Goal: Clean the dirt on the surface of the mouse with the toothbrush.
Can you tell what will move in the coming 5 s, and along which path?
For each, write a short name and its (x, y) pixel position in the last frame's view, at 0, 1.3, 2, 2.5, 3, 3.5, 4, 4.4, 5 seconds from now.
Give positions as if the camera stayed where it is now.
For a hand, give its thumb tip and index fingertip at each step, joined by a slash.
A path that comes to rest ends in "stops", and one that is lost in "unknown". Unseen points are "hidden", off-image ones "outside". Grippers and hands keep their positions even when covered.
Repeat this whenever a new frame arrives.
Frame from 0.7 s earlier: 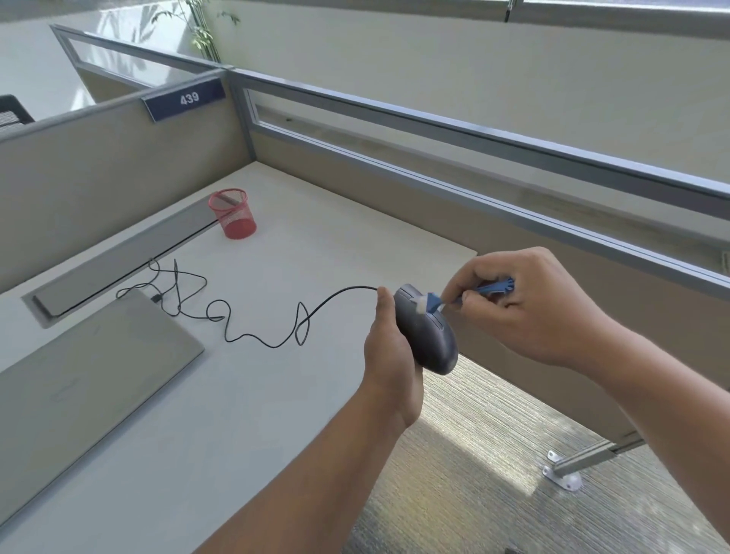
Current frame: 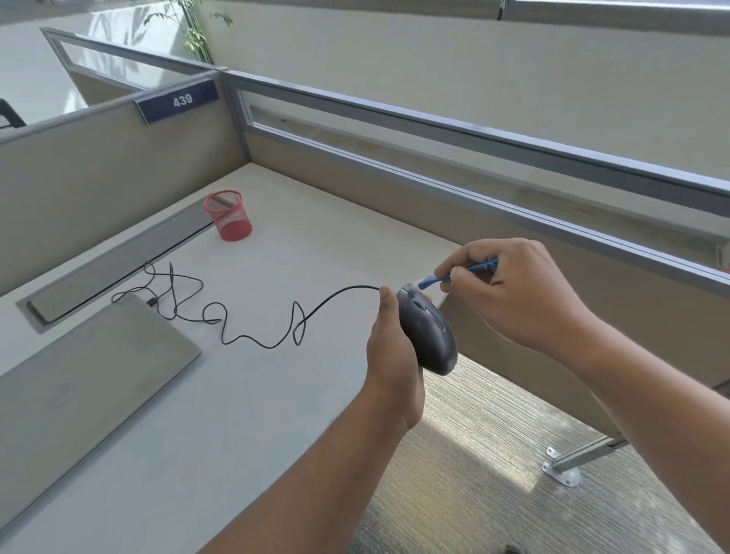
black wired mouse: (428, 330) (420, 317) (433, 321) (441, 324) (441, 322) (428, 320) (431, 321) (383, 334) (254, 347)
blue toothbrush: (454, 275) (494, 310) (498, 280) (478, 296) (501, 301) (521, 346) (517, 319) (422, 308) (306, 324)
left hand: (385, 286)/(409, 294) (377, 276)/(412, 284) (380, 285)/(420, 287) (392, 286)/(427, 291) (397, 283)/(430, 288) (380, 286)/(409, 289) (381, 285)/(412, 287) (336, 302)/(388, 306) (249, 333)/(275, 328)
right hand: (456, 270)/(437, 280) (489, 305)/(475, 316) (499, 271)/(480, 279) (478, 290)/(461, 298) (500, 295)/(484, 304) (516, 343)/(506, 355) (510, 319)/(498, 318) (389, 372)/(400, 300) (267, 391)/(286, 323)

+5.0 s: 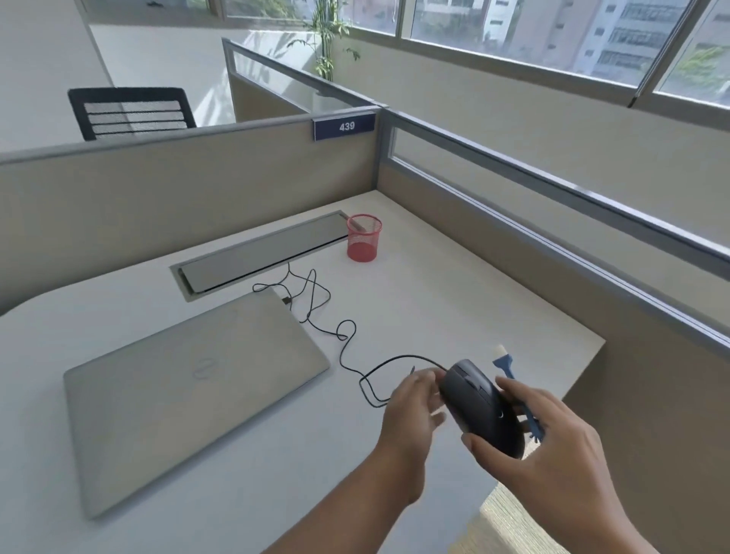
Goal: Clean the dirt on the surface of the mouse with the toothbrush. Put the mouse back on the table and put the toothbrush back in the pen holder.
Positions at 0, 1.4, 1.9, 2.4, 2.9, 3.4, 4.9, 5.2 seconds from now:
black wired mouse: (481, 407) (379, 315) (360, 309) (355, 311) stops
blue toothbrush: (519, 394) (396, 302) (377, 295) (372, 291) (363, 330) (369, 330) (362, 224) (366, 226)
left hand: (429, 377)/(453, 379) (303, 296)/(307, 301) (331, 315)/(330, 310) (321, 332)/(315, 325) (368, 319)/(377, 331) (368, 329)/(373, 329) (279, 377)/(248, 377) (279, 377)/(247, 377)
right hand: (466, 451)/(488, 384) (371, 330)/(387, 307) (353, 322)/(369, 301) (344, 315)/(364, 297) (378, 341)/(371, 331) (374, 335)/(368, 322) (365, 206)/(364, 210) (373, 207)/(367, 212)

